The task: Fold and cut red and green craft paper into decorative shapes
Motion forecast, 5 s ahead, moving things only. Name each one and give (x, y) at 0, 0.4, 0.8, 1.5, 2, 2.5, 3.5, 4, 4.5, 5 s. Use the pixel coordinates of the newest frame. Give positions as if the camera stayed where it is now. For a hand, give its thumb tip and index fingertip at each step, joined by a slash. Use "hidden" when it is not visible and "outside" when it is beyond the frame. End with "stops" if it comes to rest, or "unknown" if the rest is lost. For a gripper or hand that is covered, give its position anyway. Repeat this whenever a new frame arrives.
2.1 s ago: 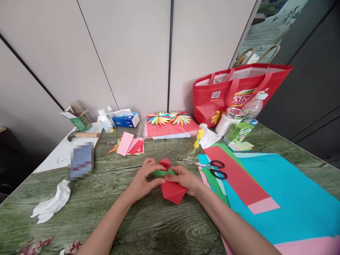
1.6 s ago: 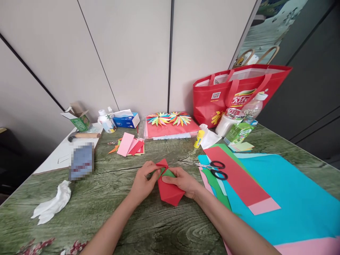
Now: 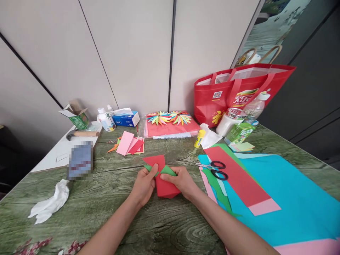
red and green folded paper piece: (162, 176) (157, 175) (159, 179) (162, 178) (160, 177) (157, 176) (161, 179) (163, 181) (163, 183) (164, 179)
left hand: (159, 164)/(162, 167) (158, 165)/(159, 164) (162, 168)/(165, 166) (160, 167)/(158, 175) (163, 169)/(163, 172) (159, 167)/(159, 168) (164, 169)/(164, 175) (164, 172)/(165, 175) (164, 172)/(159, 179) (162, 169)/(159, 175)
right hand: (161, 175)/(169, 180) (160, 174)/(164, 183) (160, 177)/(164, 186) (160, 178)/(171, 184) (160, 175)/(165, 184) (164, 175)/(165, 180) (164, 173)/(169, 177) (167, 175)/(169, 175) (164, 182)/(172, 178) (162, 186)/(165, 172)

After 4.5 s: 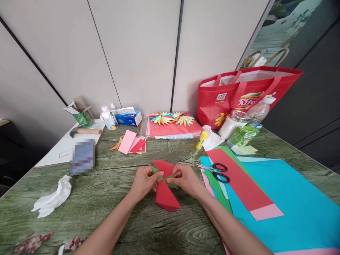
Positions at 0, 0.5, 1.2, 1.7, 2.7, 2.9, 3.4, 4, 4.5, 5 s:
red and green folded paper piece: (164, 183) (166, 178) (163, 171) (165, 179) (156, 165) (158, 166) (159, 167) (159, 165) (159, 166) (166, 167)
left hand: (166, 172)/(160, 179) (164, 168)/(161, 174) (164, 169)/(163, 168) (161, 166)/(167, 174) (158, 162)/(157, 157) (160, 164)/(159, 158) (158, 162)/(161, 162) (159, 164)/(159, 162) (160, 165)/(161, 167) (162, 166)/(167, 161)
right hand: (166, 181)/(174, 178) (163, 185)/(166, 171) (164, 178)/(167, 170) (170, 171)/(170, 176) (164, 174)/(168, 172) (164, 174)/(166, 173) (162, 176)/(166, 173) (165, 172)/(165, 159) (164, 174)/(162, 170) (169, 165)/(169, 171)

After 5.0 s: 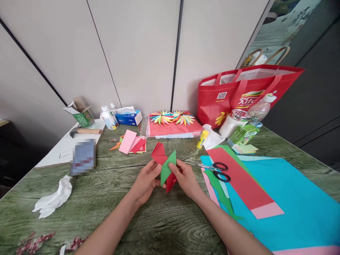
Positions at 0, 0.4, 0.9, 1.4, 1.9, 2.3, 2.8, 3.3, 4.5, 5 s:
red and green folded paper piece: (167, 167) (164, 171) (164, 171) (159, 169) (159, 168) (157, 173) (155, 173) (154, 172) (154, 167) (151, 167)
left hand: (163, 166)/(168, 161) (156, 160)/(165, 160) (155, 161)/(165, 161) (166, 168)/(166, 176) (165, 167)/(164, 175) (164, 168)/(168, 169) (163, 166)/(166, 169) (161, 164)/(165, 167) (161, 165)/(159, 166) (158, 163)/(155, 166)
right hand: (169, 165)/(169, 172) (163, 173)/(161, 169) (165, 169)/(162, 170) (166, 167)/(168, 179) (165, 169)/(165, 183) (166, 170)/(168, 186) (163, 172)/(170, 187) (165, 171)/(169, 184) (162, 175)/(165, 176) (167, 177)/(159, 173)

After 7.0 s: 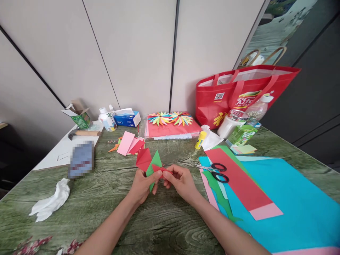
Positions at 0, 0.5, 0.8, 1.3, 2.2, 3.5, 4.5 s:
red and green folded paper piece: (152, 167) (153, 165) (152, 169) (155, 165) (157, 167) (148, 170) (151, 175)
left hand: (163, 171)/(159, 176) (164, 179)/(162, 168) (163, 175)/(163, 168) (164, 169)/(162, 178) (162, 172)/(162, 176) (156, 166)/(152, 166) (157, 168)/(153, 175)
right hand: (163, 172)/(163, 178) (163, 175)/(167, 185) (164, 174)/(165, 187) (164, 173)/(163, 171) (165, 176)/(165, 180) (163, 175)/(165, 179) (159, 175)/(163, 175)

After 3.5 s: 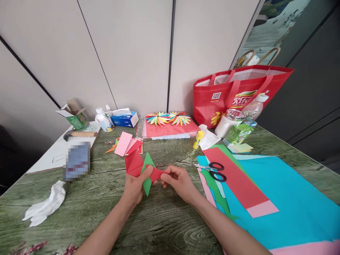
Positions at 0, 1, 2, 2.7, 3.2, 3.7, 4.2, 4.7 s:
red and green folded paper piece: (146, 171) (149, 176) (152, 172) (155, 164) (157, 164) (155, 171) stops
left hand: (154, 167)/(150, 168) (155, 169)/(151, 176) (151, 162)/(157, 175) (158, 172)/(157, 177) (161, 171)/(160, 173) (157, 167)/(159, 173) (158, 170)/(156, 178) (157, 170)/(160, 174)
right hand: (161, 176)/(164, 180) (157, 176)/(161, 176) (158, 175)/(161, 184) (160, 169)/(164, 180) (162, 168)/(165, 178) (162, 169)/(162, 166) (163, 170)/(161, 169) (163, 169)/(163, 169)

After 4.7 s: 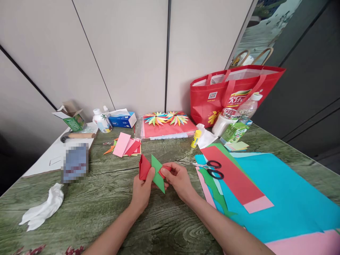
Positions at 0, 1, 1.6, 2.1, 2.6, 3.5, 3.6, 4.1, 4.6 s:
left hand: (156, 170)/(159, 174) (157, 173)/(152, 183) (156, 166)/(153, 170) (155, 167)/(154, 175) (159, 170)/(158, 180) (157, 170)/(156, 184) (157, 170)/(156, 184) (157, 168)/(156, 184) (158, 170)/(160, 172)
right hand: (162, 169)/(162, 169) (165, 166)/(166, 169) (162, 165)/(163, 173) (166, 187)/(173, 186) (155, 180)/(159, 194) (160, 172)/(167, 190) (160, 172)/(168, 192) (160, 172)/(166, 187) (162, 167)/(165, 176)

